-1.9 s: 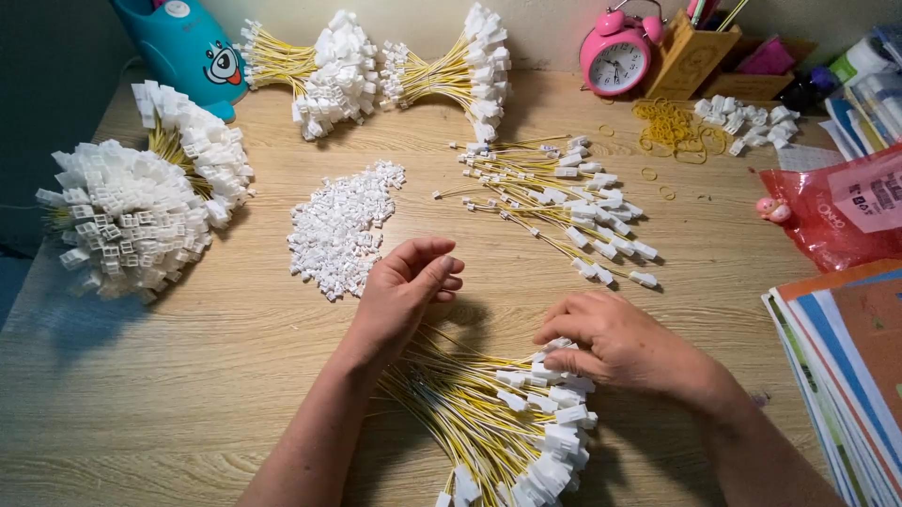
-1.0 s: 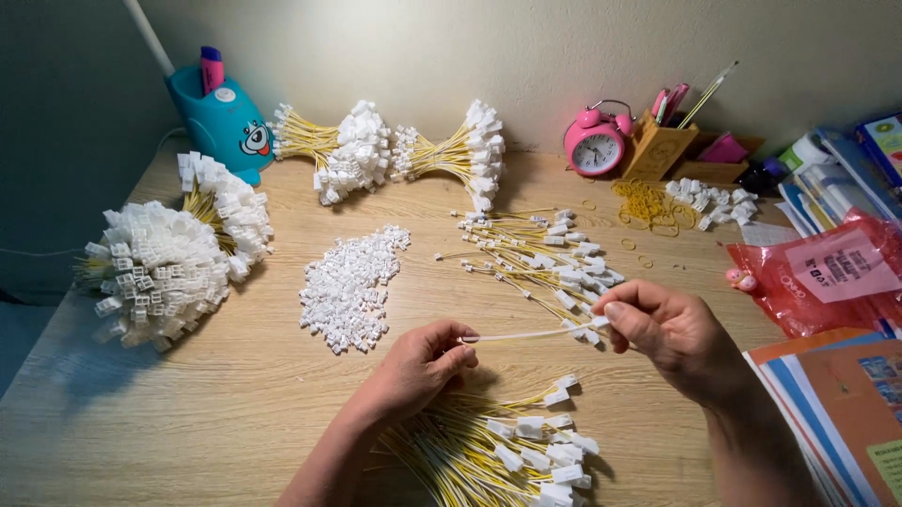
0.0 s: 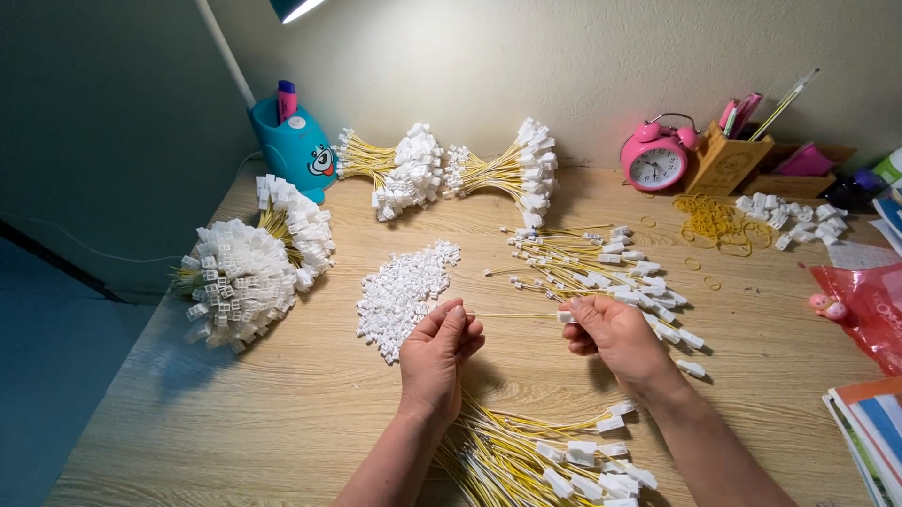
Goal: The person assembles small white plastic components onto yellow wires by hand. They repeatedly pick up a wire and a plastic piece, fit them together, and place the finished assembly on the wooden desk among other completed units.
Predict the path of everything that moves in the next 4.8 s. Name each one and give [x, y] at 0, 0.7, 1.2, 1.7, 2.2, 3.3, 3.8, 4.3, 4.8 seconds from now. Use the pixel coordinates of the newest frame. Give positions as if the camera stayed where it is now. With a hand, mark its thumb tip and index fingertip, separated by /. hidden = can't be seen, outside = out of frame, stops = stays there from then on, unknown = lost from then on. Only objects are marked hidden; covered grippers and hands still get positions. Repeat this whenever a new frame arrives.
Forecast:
yellow wire with white plug: [519, 317] [505, 327] [498, 321] [493, 333] [492, 336] [505, 333] [508, 333] [511, 338] [508, 340]
left hand: [460, 311]/[461, 304] [484, 323]/[475, 304] [488, 325]/[476, 310] [437, 318]/[434, 313] [440, 330]/[433, 323] [470, 310]/[482, 315] [476, 315]/[483, 325] [485, 319]/[486, 332] [490, 323]/[490, 335]
right hand: [574, 305]/[561, 311] [497, 323]/[499, 335] [501, 321]/[504, 331] [497, 334]/[497, 338] [500, 340]/[497, 340] [510, 326]/[508, 330] [511, 326]/[512, 334] stops

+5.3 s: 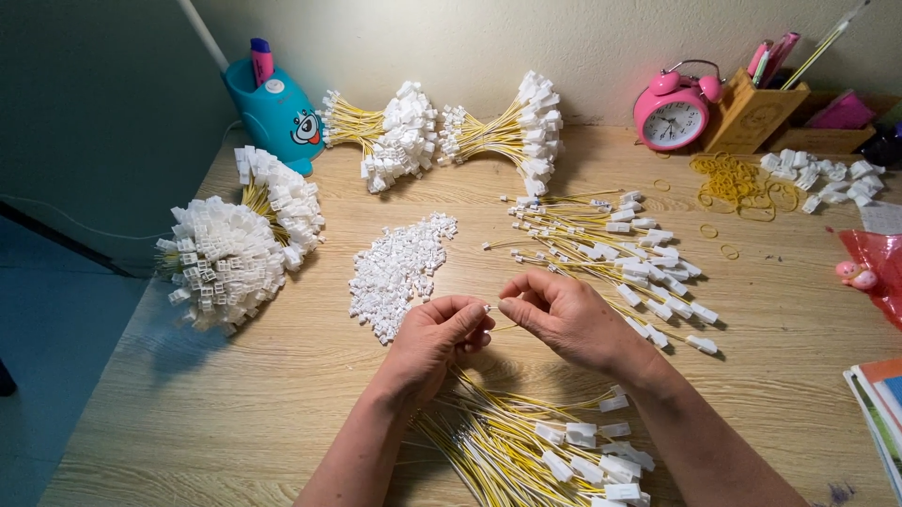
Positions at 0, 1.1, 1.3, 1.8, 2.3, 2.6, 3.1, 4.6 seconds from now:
yellow wire with white plug: [502, 315] [505, 307] [507, 307] [507, 301] [513, 304] [513, 305] [513, 304] [530, 300]

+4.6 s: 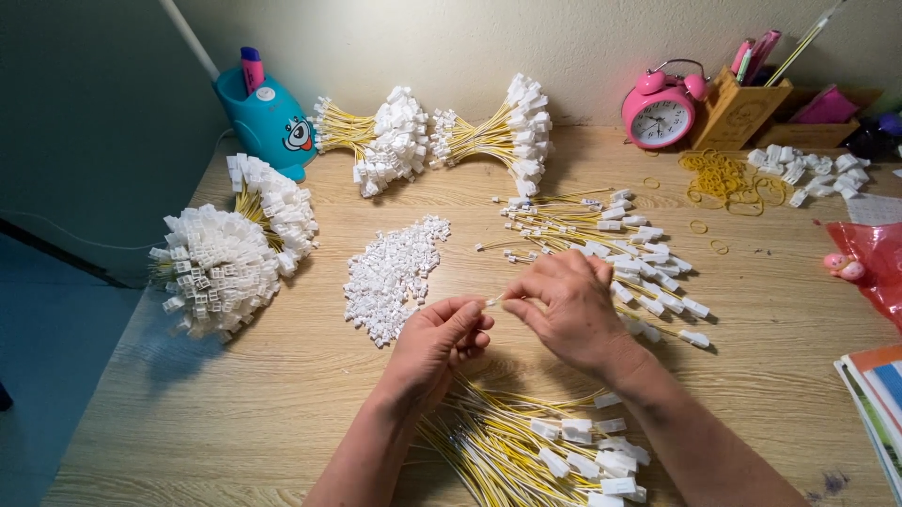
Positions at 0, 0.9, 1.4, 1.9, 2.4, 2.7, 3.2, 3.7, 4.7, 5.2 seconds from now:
yellow wire with white plug: [524, 300] [619, 345] stops
yellow wire with white plug: hidden [579, 401] [572, 398] [578, 352] [579, 336] [508, 323] [465, 328] [463, 322] [475, 332] [480, 331]
left hand: [476, 303]/[484, 302] [581, 426]/[577, 411] [568, 418]/[562, 419] [540, 409]/[542, 415] [538, 375]/[536, 344] [481, 310]/[490, 296] [502, 334]/[501, 311] [492, 324]/[488, 308] [496, 323]/[502, 337] [492, 324]/[491, 334]
right hand: [508, 302]/[510, 303] [607, 399]/[598, 381] [614, 391]/[607, 376] [643, 332]/[629, 322] [628, 320]/[625, 301] [547, 338]/[544, 314] [516, 342]/[515, 314] [518, 342]/[513, 310] [518, 344]/[510, 332] [515, 351]/[507, 336]

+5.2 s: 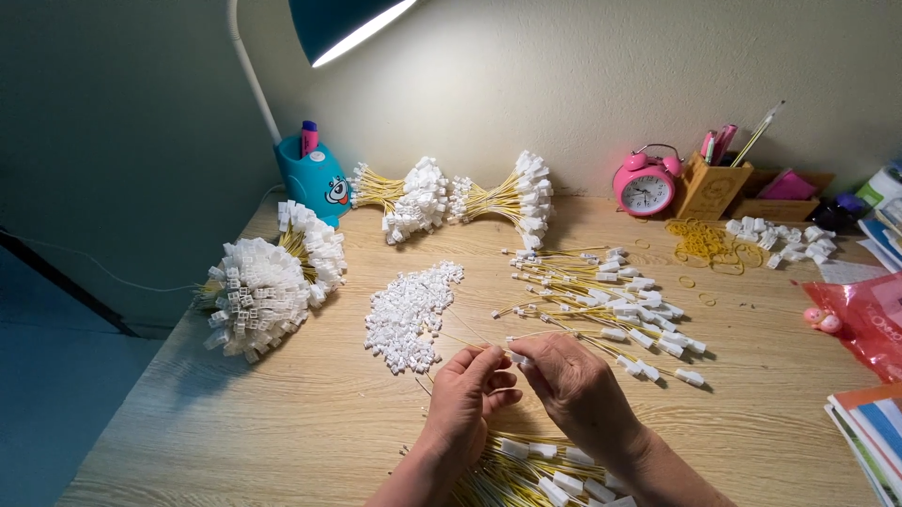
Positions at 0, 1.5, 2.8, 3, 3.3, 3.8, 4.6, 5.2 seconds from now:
yellow wire with white plug: [490, 349] [509, 374] [513, 353] stops
small white plastic connector: hidden [403, 286] [489, 346] [494, 351] stops
left hand: [501, 348]/[499, 358] [409, 305]/[404, 293] [481, 346]/[485, 340] [488, 352]/[493, 344] [495, 357]/[492, 348] [487, 354]/[489, 344] [484, 352]/[487, 339] [489, 355]/[493, 356]
right hand: [522, 363]/[515, 349] [510, 376]/[512, 381] [515, 354]/[525, 366] [516, 354]/[527, 368] [511, 361]/[521, 371] [510, 353]/[511, 358] [510, 353]/[516, 363] [514, 356]/[523, 369]

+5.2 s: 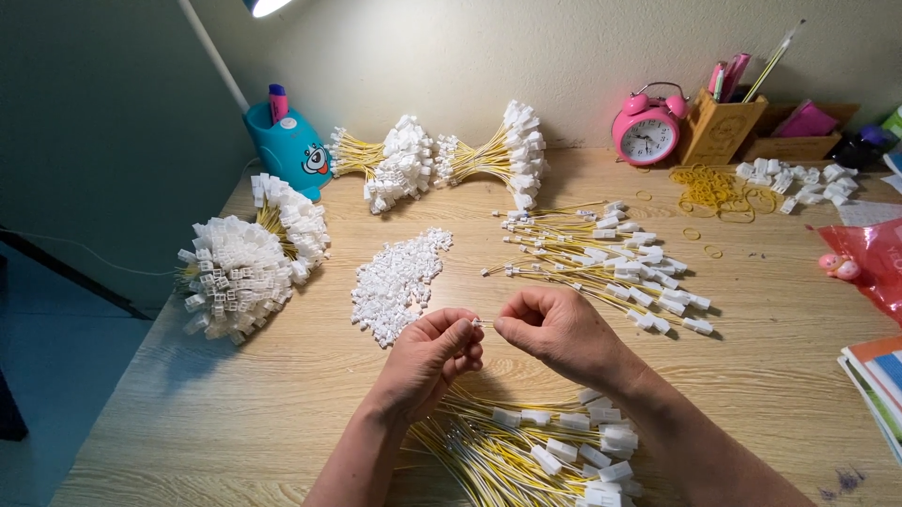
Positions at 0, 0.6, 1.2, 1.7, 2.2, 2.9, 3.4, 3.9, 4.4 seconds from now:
right hand: [497, 324]/[506, 337] [499, 332]/[504, 343] [502, 337]/[507, 349] [506, 334]/[505, 345] [504, 333]/[505, 346] [507, 336]/[509, 348] [499, 338]/[502, 350] [485, 339]/[502, 356] [492, 346]/[499, 357]

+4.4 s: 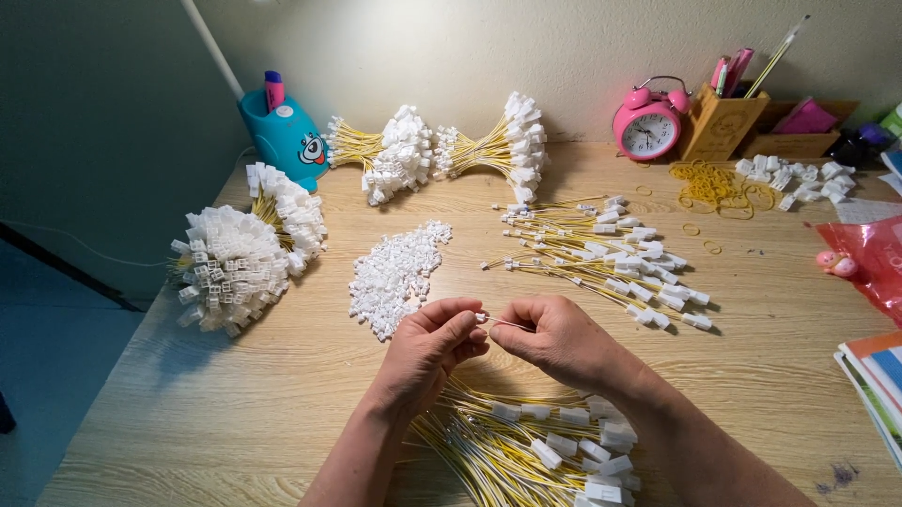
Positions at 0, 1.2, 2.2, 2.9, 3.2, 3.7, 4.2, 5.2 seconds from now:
yellow wire with white plug: [510, 324] [514, 315] [514, 314] [519, 309] [588, 280] [577, 300] stops
yellow wire with white plug: hidden hidden hidden hidden hidden [562, 396] [604, 321] [477, 314]
small white plastic connector: [481, 317] [481, 316] [487, 316] [464, 305] [484, 304] [516, 303] stops
left hand: [471, 316]/[477, 306] [469, 313]/[473, 301] [481, 316]/[477, 303] [463, 304]/[455, 289] [473, 308]/[467, 289] [550, 397]/[538, 381] [527, 384]/[514, 345] [498, 326]/[500, 313]
right hand: [493, 339]/[500, 350] [502, 324]/[505, 327] [502, 321]/[504, 324] [524, 314]/[524, 323] [592, 283]/[585, 276] [593, 400]/[573, 382] [672, 307]/[659, 307] [527, 340]/[509, 339]

